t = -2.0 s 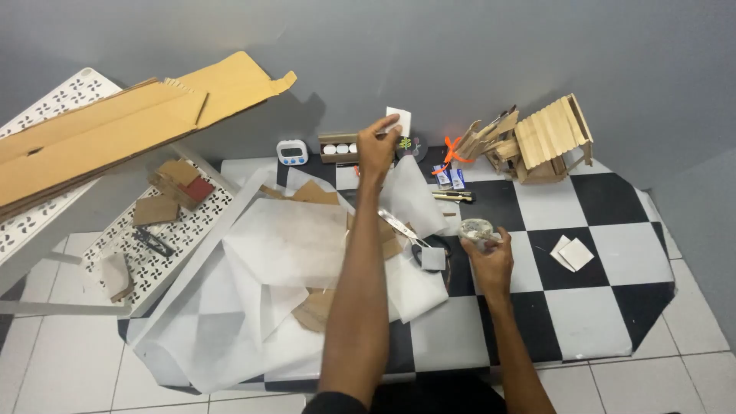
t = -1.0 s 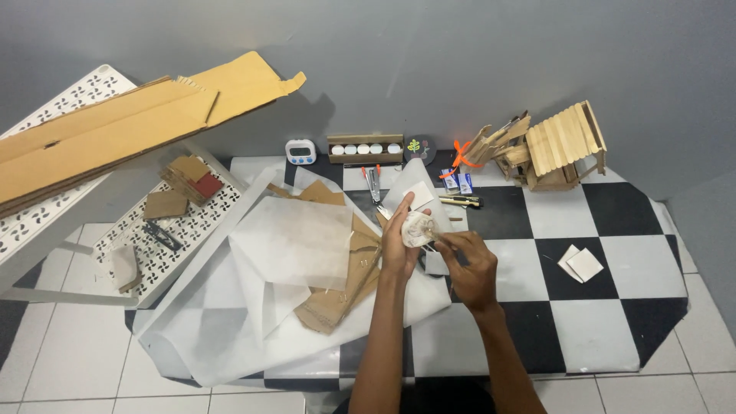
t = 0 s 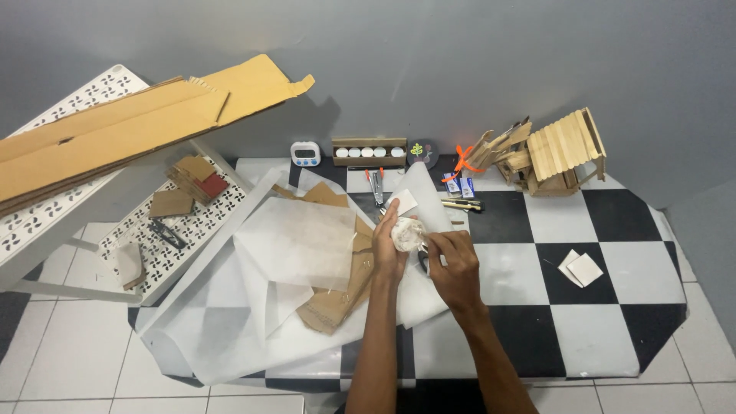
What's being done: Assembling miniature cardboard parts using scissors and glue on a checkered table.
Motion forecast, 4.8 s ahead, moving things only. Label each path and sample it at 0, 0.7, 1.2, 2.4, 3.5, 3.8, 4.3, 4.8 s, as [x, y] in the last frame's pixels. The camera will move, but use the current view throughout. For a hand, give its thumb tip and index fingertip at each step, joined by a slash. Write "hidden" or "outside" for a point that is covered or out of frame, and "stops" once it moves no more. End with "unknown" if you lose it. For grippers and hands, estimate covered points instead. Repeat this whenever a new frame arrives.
white square cardboard piece: [403, 202] [394, 202] [395, 200] [463, 231] [441, 211] [418, 134] [423, 203] [426, 219]
small clear glue container: [407, 235] [403, 236] [406, 233] [503, 254] [497, 236] stops
wooden glue spreader stick: [422, 238] [418, 241] [420, 240] [535, 247] [500, 235] [480, 223] [472, 210] [466, 220]
left hand: [395, 215]/[395, 199] [391, 216]/[387, 200] [392, 215]/[388, 200] [484, 239]/[474, 223] [456, 220]/[442, 206] [425, 146]/[417, 128] [433, 213]/[424, 200] [433, 228]/[424, 215]
right hand: [430, 237]/[427, 238] [424, 241]/[424, 244] [428, 241]/[428, 243] [544, 259]/[533, 261] [511, 242]/[508, 241] [495, 230]/[492, 223] [494, 217]/[491, 212] [483, 225]/[482, 218]

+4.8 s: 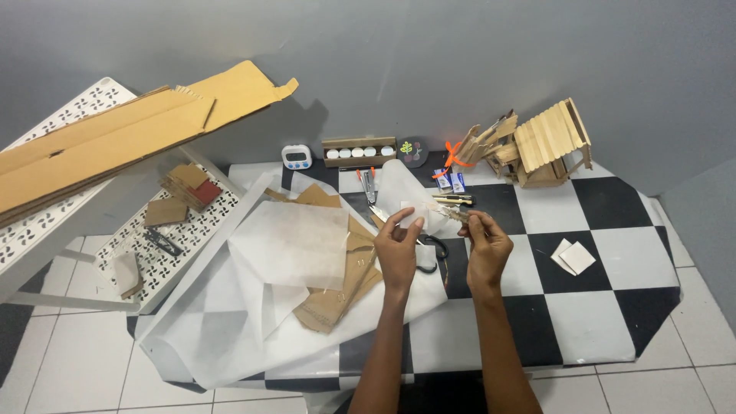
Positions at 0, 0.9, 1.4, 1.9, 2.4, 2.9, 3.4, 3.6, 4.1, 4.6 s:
white square cardboard piece: [414, 215] [413, 217] [401, 214] [397, 218] stops
wooden glue spreader stick: [454, 214] [459, 213] [454, 220] [444, 226] [443, 227] [439, 228] [439, 227] [440, 226] [443, 225] [449, 223]
left hand: [422, 223]/[412, 211] [420, 224]/[412, 213] [414, 218]/[385, 210] [403, 215]/[393, 214] [401, 216]/[391, 217] [401, 216]/[391, 216] [402, 218]/[393, 218] [403, 219]/[394, 219] [400, 217]/[391, 218] [399, 216]/[387, 217]
right hand: [471, 218]/[470, 212] [477, 217]/[475, 211] [471, 222]/[470, 217] [460, 226]/[457, 221] [461, 227]/[458, 223] [459, 227]/[456, 224] [457, 226]/[454, 223] [458, 225]/[455, 221] [459, 224]/[456, 219] [466, 222]/[462, 218]

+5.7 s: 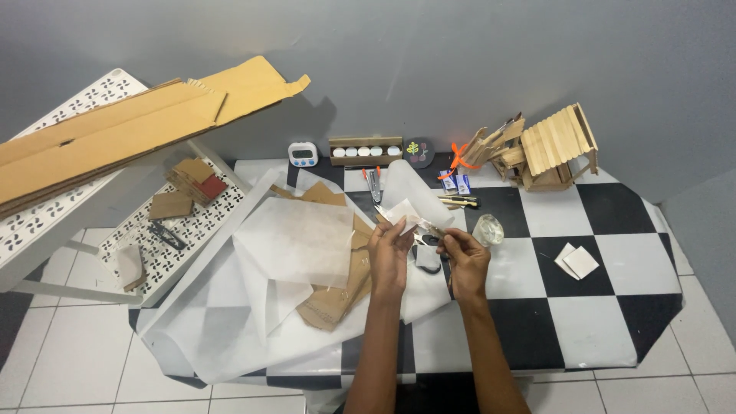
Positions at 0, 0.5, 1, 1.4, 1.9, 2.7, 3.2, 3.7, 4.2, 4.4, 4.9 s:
white square cardboard piece: [403, 215] [399, 215] [396, 216] [393, 214] [395, 216] [387, 213] [399, 216] [396, 214] [400, 216] [401, 215] [409, 223]
wooden glue spreader stick: [432, 229] [439, 229] [437, 229] [444, 230] [438, 229] [441, 229] [431, 225] [444, 227] [430, 228] [441, 230] [506, 230]
left hand: [404, 220]/[394, 228] [400, 217]/[389, 227] [396, 219]/[386, 229] [394, 215]/[383, 226] [394, 216]/[384, 226] [389, 215]/[378, 224] [403, 216]/[391, 228] [397, 214]/[384, 226] [400, 216]/[389, 229] [401, 216]/[391, 227] [412, 223]/[400, 231]
right hand: [446, 238]/[448, 230] [454, 236]/[455, 229] [452, 235]/[454, 229] [458, 238]/[459, 231] [453, 234]/[454, 228] [459, 233]/[455, 230] [451, 229]/[443, 240] [465, 233]/[458, 239] [444, 237]/[444, 230] [457, 239]/[458, 234] [518, 228]/[516, 225]

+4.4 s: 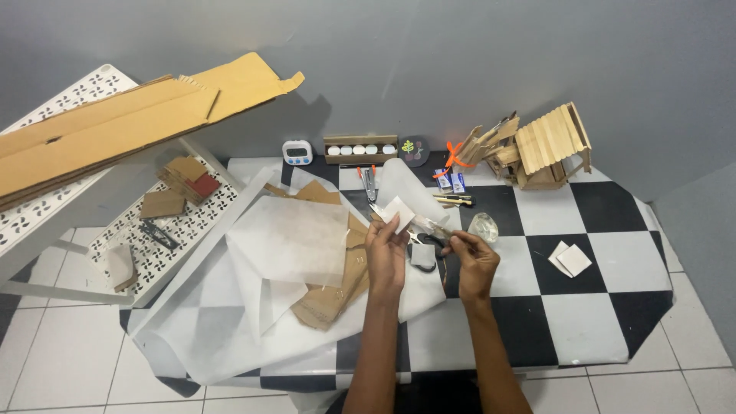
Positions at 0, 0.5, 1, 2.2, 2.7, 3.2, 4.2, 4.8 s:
white square cardboard piece: [397, 214] [404, 221] [407, 222] [455, 222] [453, 222] [457, 221] [465, 226] [425, 221]
wooden glue spreader stick: [437, 229] [501, 228] [497, 232] [481, 222] [483, 222] [492, 222] [502, 230] [489, 233]
left hand: [397, 215]/[387, 225] [407, 222]/[396, 229] [409, 223]/[399, 229] [451, 219]/[447, 227] [449, 217]/[446, 227] [455, 217]/[449, 225] [460, 223]/[457, 231] [421, 221]/[417, 222]
right hand: [453, 238]/[454, 232] [513, 226]/[511, 224] [501, 227]/[498, 225] [482, 221]/[486, 216] [488, 222]/[490, 219] [496, 221]/[498, 217] [520, 228]/[520, 223] [511, 242]/[506, 238]

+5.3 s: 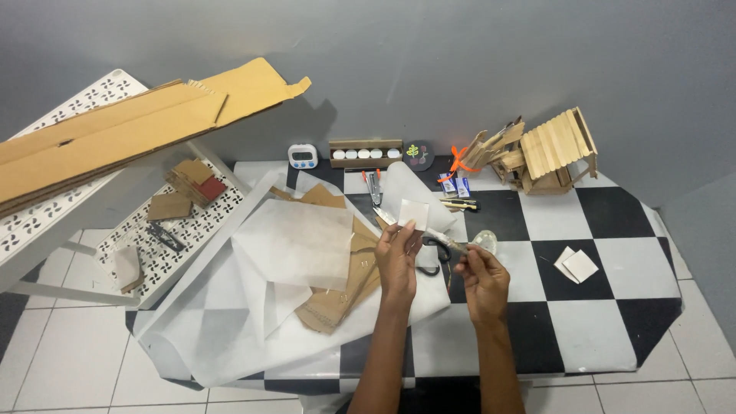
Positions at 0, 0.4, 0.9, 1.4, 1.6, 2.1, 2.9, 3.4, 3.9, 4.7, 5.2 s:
white square cardboard piece: [413, 214] [417, 214] [415, 214] [416, 215] [417, 216] [413, 217] [417, 224] [426, 238] [419, 228] [417, 228] [411, 230]
wooden glue spreader stick: [449, 241] [444, 239] [446, 241] [450, 240] [446, 240] [449, 243] [461, 235] [447, 224] [463, 230] [453, 237] [495, 243]
left hand: [413, 222]/[408, 223] [416, 222]/[411, 228] [414, 222]/[408, 227] [417, 226]/[407, 225] [418, 226]/[411, 228] [414, 226]/[408, 230] [414, 230]/[405, 235] [424, 238]/[412, 239] [415, 233]/[405, 234] [412, 233]/[402, 234] [408, 235]/[399, 236]
right hand: [472, 252]/[468, 247] [465, 253]/[466, 245] [470, 254]/[471, 248] [476, 249]/[466, 256] [470, 249]/[461, 257] [471, 250]/[465, 256] [479, 238]/[472, 246] [470, 217]/[466, 230] [485, 226]/[482, 240] [477, 233]/[471, 246] [510, 237]/[510, 240]

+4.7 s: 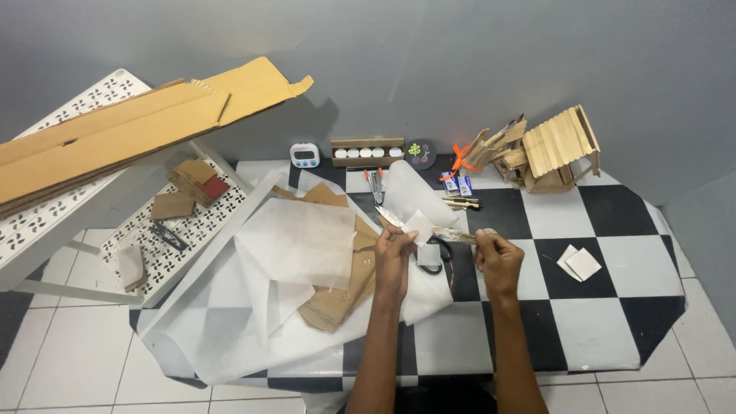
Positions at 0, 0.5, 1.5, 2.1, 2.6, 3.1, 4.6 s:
white square cardboard piece: [419, 227] [413, 229] [400, 230] [408, 235] [424, 240] [430, 240] [432, 239]
wooden glue spreader stick: [455, 236] [497, 242] [498, 250] stops
thin translucent white square sheet: [429, 255] [429, 255] [434, 254] [433, 241] stops
left hand: [414, 232]/[403, 233] [410, 234]/[401, 235] [400, 234]/[395, 231] [408, 236]/[404, 233] [421, 238]/[419, 232] [429, 244]/[420, 233] [402, 231]/[410, 235]
right hand: [479, 232]/[473, 244] [512, 235]/[512, 239] [435, 262]/[444, 252] [431, 249]/[439, 246] [432, 248]/[445, 245] [430, 247]/[446, 240] [433, 246]/[448, 239]

